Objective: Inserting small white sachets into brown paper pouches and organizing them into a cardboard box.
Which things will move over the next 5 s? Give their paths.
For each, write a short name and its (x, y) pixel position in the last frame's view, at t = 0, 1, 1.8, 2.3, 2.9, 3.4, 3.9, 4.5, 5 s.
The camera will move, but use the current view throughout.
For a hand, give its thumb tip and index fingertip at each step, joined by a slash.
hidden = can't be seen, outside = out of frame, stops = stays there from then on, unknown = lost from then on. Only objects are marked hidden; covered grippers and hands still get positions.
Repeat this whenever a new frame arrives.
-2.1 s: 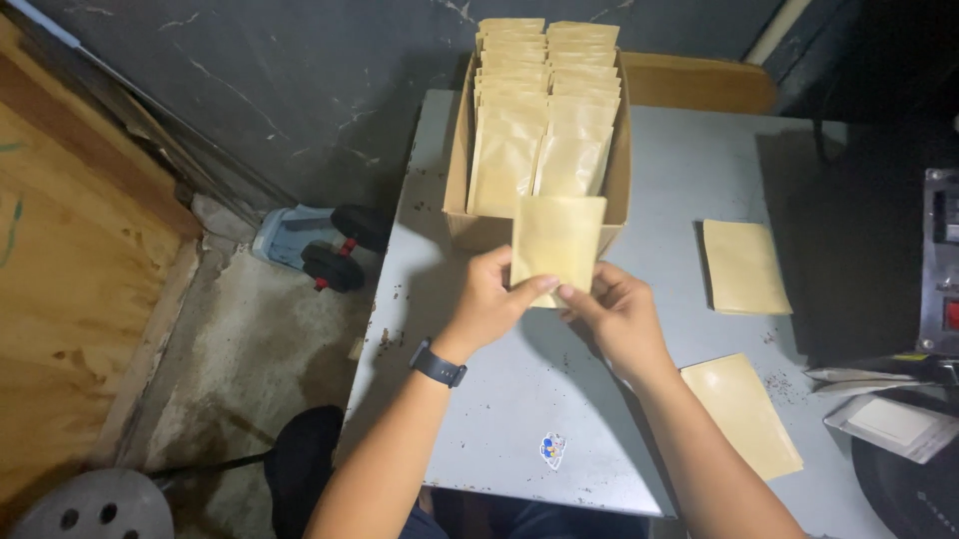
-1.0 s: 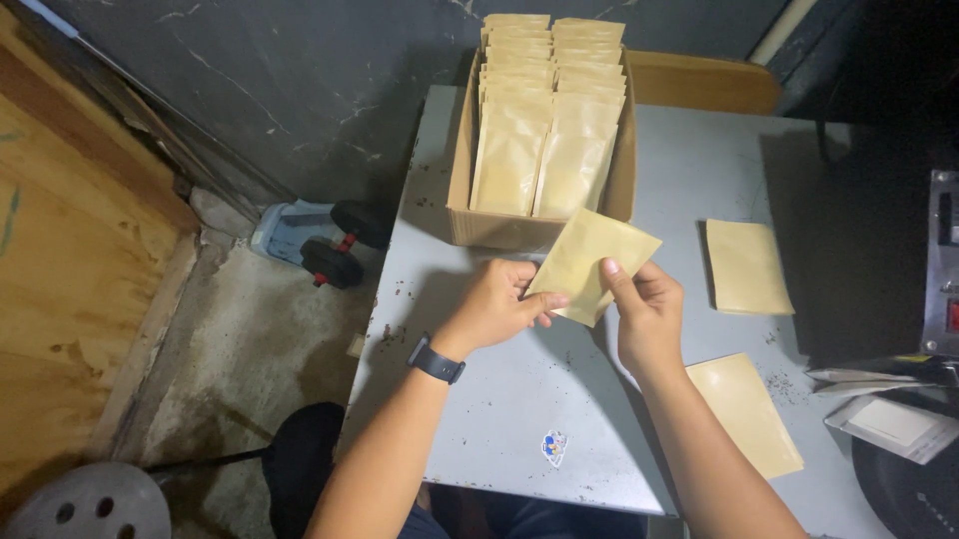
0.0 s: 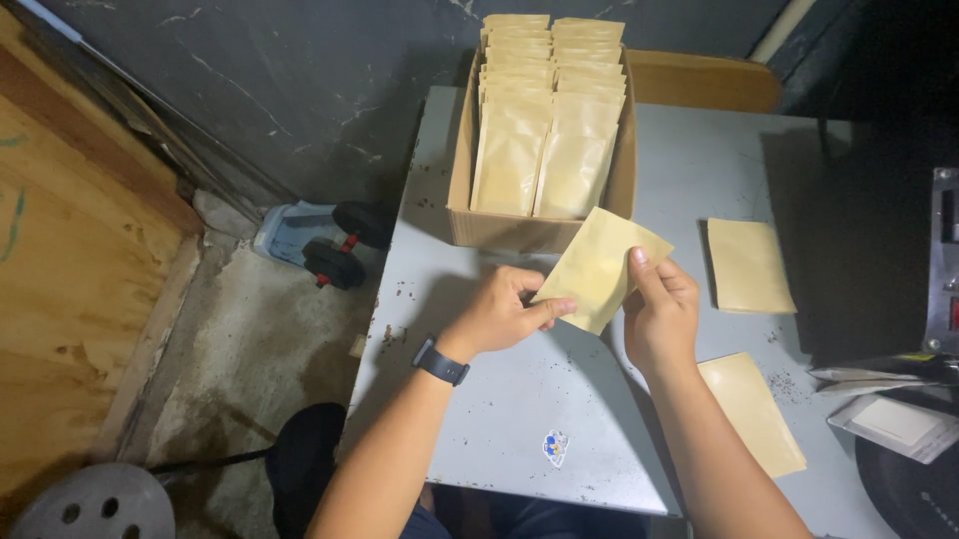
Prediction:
brown paper pouch: (601, 269) (544, 285) (574, 292) (565, 294) (556, 289) (564, 284) (570, 280) stops
left hand: (572, 309)/(550, 324) (546, 249)/(532, 271) (570, 289)/(553, 304) (545, 256)/(539, 294) (530, 250)/(539, 280) (492, 264)/(492, 280) (527, 255)/(534, 257) (542, 259)/(539, 261) (541, 260)/(541, 261)
right hand: (636, 253)/(616, 254) (546, 308)/(549, 301) (592, 268)/(593, 268) (582, 269)/(581, 267) (557, 277)/(546, 278) (571, 272)/(562, 280) (579, 270)/(570, 282) stops

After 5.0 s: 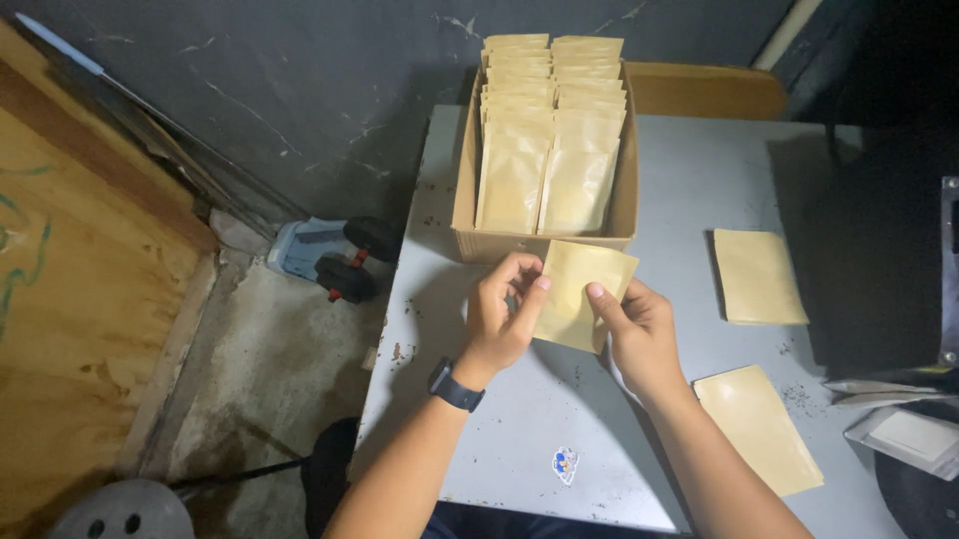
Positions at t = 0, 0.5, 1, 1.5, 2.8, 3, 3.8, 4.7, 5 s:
brown paper pouch: (580, 295) (580, 297) (578, 300) (581, 301) (579, 301) (579, 303) (594, 293) (581, 296) (566, 278)
left hand: (544, 278)/(544, 278) (548, 280)/(545, 285) (548, 279)/(542, 296) (545, 279)/(541, 297) (545, 281)/(539, 306) (545, 280)/(538, 305) (585, 307)/(570, 307) (586, 313)/(569, 301) (572, 296)/(560, 280)
right hand: (587, 286)/(577, 294) (583, 289)/(576, 298) (580, 293)/(573, 302) (583, 295)/(574, 304) (585, 295)/(578, 304) (585, 298)/(580, 306) (619, 286)/(605, 295) (601, 296)/(596, 293) (578, 306)/(580, 296)

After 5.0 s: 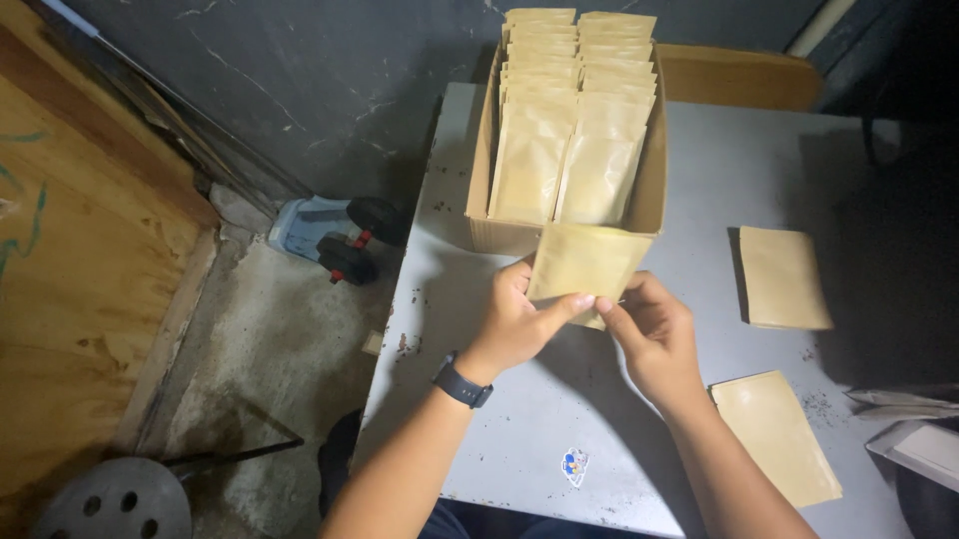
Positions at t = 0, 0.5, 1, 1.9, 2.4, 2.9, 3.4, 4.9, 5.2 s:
brown paper pouch: (587, 273) (577, 263) (603, 286) (608, 289) (613, 303) (618, 307) (613, 304) (603, 294) (603, 292)
left hand: (594, 293)/(581, 275) (598, 280)/(578, 279) (595, 313)/(585, 293) (593, 315)/(583, 312) (592, 329)/(577, 331) (595, 337)/(576, 336) (604, 333)/(584, 336) (616, 317)/(590, 324) (608, 315)/(579, 323)
right hand: (598, 303)/(600, 292) (577, 309)/(576, 314) (614, 295)/(613, 290) (626, 285)/(631, 303) (592, 304)/(607, 311) (616, 293)/(622, 300) (673, 271)/(639, 301) (640, 275)/(634, 276) (637, 272)/(628, 272)

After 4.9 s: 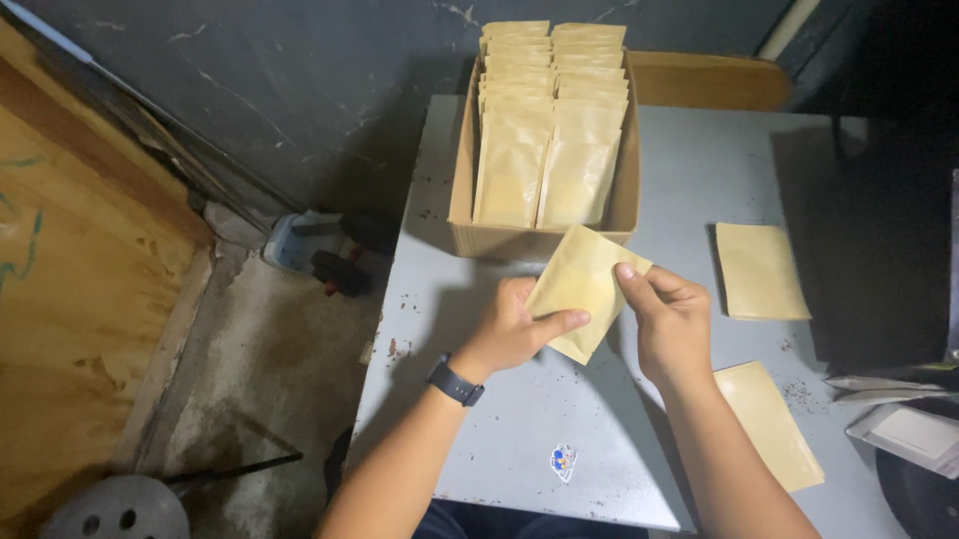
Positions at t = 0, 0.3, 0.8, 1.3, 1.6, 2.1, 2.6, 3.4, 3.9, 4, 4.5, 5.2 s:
brown paper pouch: (586, 292) (586, 291) (586, 290) (585, 289) (585, 288) (592, 292) (593, 293) (573, 283) (559, 278) (560, 284) (556, 272) (520, 304)
left hand: (597, 313)/(573, 321) (591, 312)/(563, 321) (584, 313)/(560, 323) (584, 310)/(562, 320) (584, 308)/(564, 317) (586, 317)/(560, 324) (582, 317)/(561, 324) (576, 308)/(560, 284) (552, 283)/(539, 260) (552, 288)/(539, 263) (538, 276)/(527, 256) (480, 272)/(486, 204)
right hand: (621, 273)/(616, 275) (618, 270)/(610, 270) (615, 268)/(605, 269) (613, 267)/(605, 268) (614, 268)/(608, 268) (567, 298)/(569, 296) (561, 294)/(569, 303) (623, 273)/(620, 254) (620, 286)/(613, 273) (617, 290)/(611, 275) (606, 291)/(596, 266) (562, 331)/(546, 333)

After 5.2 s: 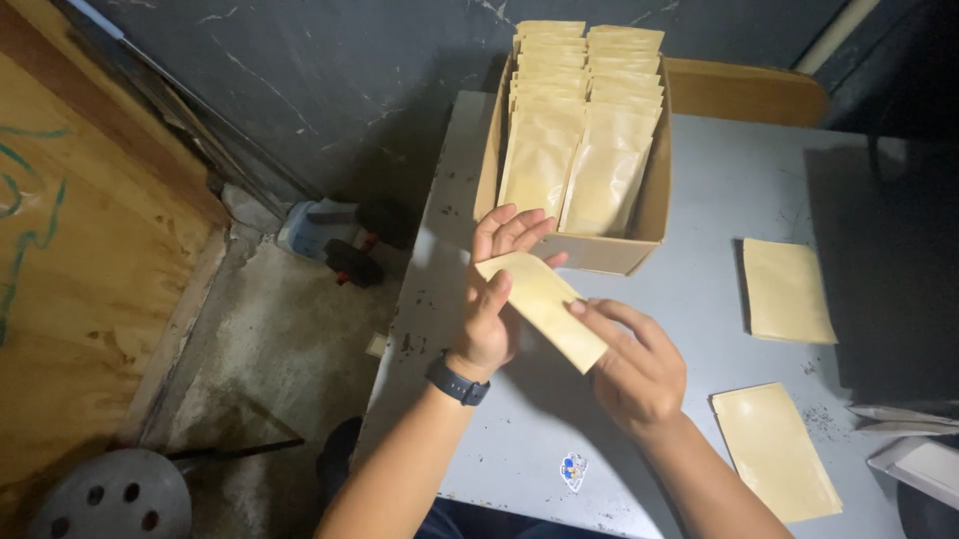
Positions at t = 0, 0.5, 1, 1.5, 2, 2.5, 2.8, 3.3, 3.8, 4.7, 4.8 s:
brown paper pouch: (542, 308) (519, 307) (523, 311) (523, 304) (525, 306) (539, 309) (537, 304) (619, 315) (607, 304) (596, 323) (593, 329)
left hand: (506, 273)/(513, 205) (508, 280)/(506, 213) (508, 286)/(511, 220) (521, 284)/(517, 207) (506, 286)/(516, 211) (521, 288)/(532, 228) (480, 256)/(518, 229) (603, 317)/(601, 275) (614, 325)/(600, 306) (605, 304)/(590, 311) (603, 300)/(588, 309)
right hand: (583, 339)/(567, 339) (539, 362)/(546, 313) (519, 378)/(544, 311) (527, 364)/(549, 297) (534, 366)/(542, 300) (554, 348)/(551, 285) (574, 345)/(555, 329) (650, 290)/(713, 261) (624, 292)/(618, 305) (619, 300)/(616, 322) (616, 306)/(613, 326)

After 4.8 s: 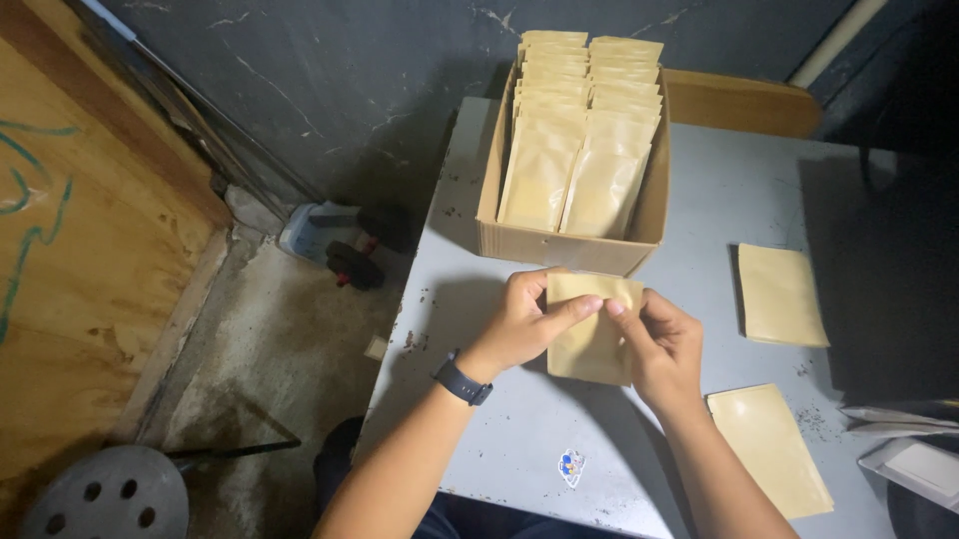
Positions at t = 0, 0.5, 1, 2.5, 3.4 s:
brown paper pouch: (593, 326) (577, 326) (567, 317) (624, 173) (598, 199)
left hand: (603, 297)/(589, 305) (601, 294)/(598, 299) (591, 298)/(578, 271) (556, 280)/(559, 230) (559, 285)/(563, 236)
right hand: (616, 305)/(612, 324) (606, 304)/(603, 312) (596, 309)/(588, 324) (646, 189)/(661, 186) (591, 215)/(574, 170)

